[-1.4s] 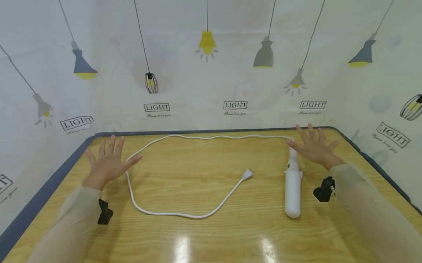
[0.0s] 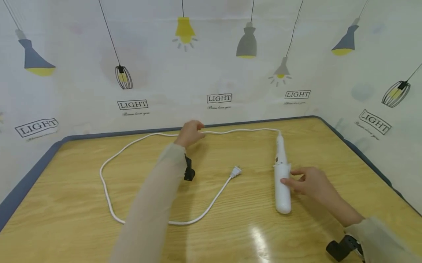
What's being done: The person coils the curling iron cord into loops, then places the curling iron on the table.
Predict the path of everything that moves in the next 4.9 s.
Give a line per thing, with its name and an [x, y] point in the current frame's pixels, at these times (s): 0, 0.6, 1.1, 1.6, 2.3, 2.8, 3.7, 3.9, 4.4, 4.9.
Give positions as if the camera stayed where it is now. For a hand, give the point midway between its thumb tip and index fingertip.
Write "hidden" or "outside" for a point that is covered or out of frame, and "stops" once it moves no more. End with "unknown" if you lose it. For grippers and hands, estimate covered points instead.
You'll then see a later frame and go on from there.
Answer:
white curling iron with cord: [282, 172] [282, 172] [283, 170] [284, 165] [280, 153] [280, 143] [275, 123] [274, 121] [270, 127] [254, 187]
left hand: [206, 130] [208, 134] [209, 135] [205, 133] [202, 140] [203, 143] [204, 149] [205, 151] [206, 153] [199, 137]
right hand: [282, 175] [281, 175] [283, 175] [286, 170] [288, 161] [289, 151] [282, 132] [282, 129] [284, 135] [278, 177]

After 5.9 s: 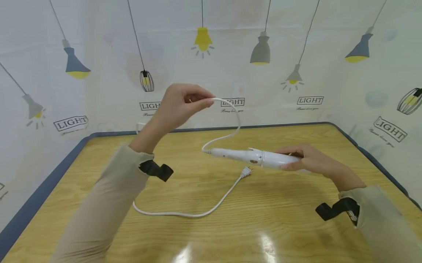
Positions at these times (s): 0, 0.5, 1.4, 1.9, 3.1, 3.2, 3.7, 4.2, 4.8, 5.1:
white curling iron with cord: [256, 157] [268, 136] [268, 127] [261, 143] [250, 190] [250, 189] [252, 192] [252, 171] [255, 148] [256, 143]
left hand: [214, 103] [195, 128] [193, 163] [197, 161] [194, 132] [191, 129] [186, 128] [199, 125] [210, 157] [206, 169]
right hand: [274, 159] [281, 141] [280, 133] [280, 145] [270, 179] [271, 178] [274, 179] [272, 167] [270, 151] [269, 148]

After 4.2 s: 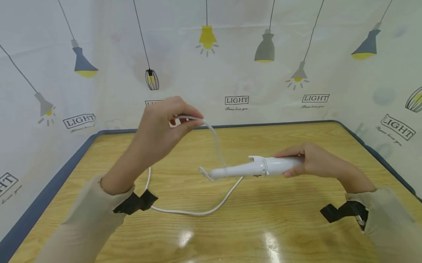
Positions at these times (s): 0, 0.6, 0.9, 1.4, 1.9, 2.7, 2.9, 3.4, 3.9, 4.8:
white curling iron with cord: [256, 168] [259, 145] [260, 140] [262, 129] [259, 132] [252, 148] [250, 151] [247, 154] [247, 172] [243, 183]
left hand: [204, 122] [214, 153] [210, 165] [207, 175] [199, 161] [201, 149] [201, 149] [200, 150] [201, 145] [215, 146]
right hand: [276, 164] [274, 149] [273, 146] [277, 137] [277, 138] [272, 150] [269, 152] [265, 155] [265, 166] [260, 175]

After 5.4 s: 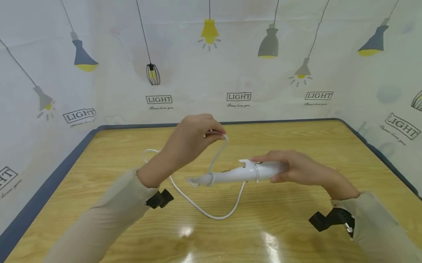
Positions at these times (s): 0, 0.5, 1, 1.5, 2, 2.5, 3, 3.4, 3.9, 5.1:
white curling iron with cord: [243, 173] [244, 165] [249, 145] [258, 130] [260, 131] [258, 137] [251, 173] [246, 185] [244, 180] [255, 129]
left hand: [225, 137] [227, 142] [225, 163] [212, 156] [205, 140] [211, 148] [207, 148] [208, 145] [218, 147] [218, 149]
right hand: [258, 169] [259, 163] [264, 148] [274, 137] [277, 137] [277, 144] [272, 168] [266, 176] [261, 173] [271, 136]

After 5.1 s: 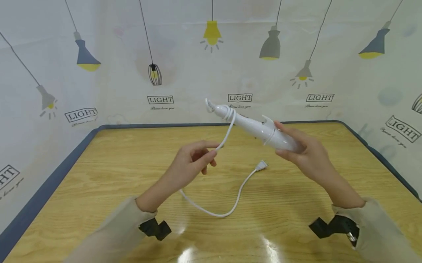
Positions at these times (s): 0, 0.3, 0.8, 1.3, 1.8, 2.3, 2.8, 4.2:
white curling iron with cord: [257, 130] [258, 127] [257, 137] [250, 163] [247, 186] [246, 168] [254, 149] [260, 134]
left hand: [220, 149] [220, 144] [212, 149] [202, 154] [202, 155] [210, 157] [207, 157] [228, 158]
right hand: [273, 137] [275, 136] [274, 143] [270, 162] [264, 178] [264, 166] [271, 152] [274, 142]

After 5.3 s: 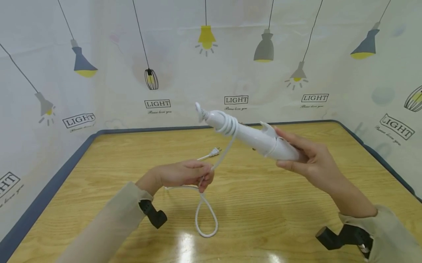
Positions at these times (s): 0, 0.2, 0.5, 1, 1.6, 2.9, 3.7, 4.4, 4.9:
white curling iron with cord: [256, 139] [260, 135] [262, 135] [250, 165] [240, 191] [237, 149] [251, 125] [258, 123] [262, 131]
left hand: [208, 174] [206, 170] [208, 169] [199, 161] [191, 151] [208, 170] [221, 176] [206, 172] [200, 160]
right hand: [275, 145] [278, 143] [280, 144] [271, 163] [260, 183] [252, 153] [266, 136] [274, 134] [276, 140]

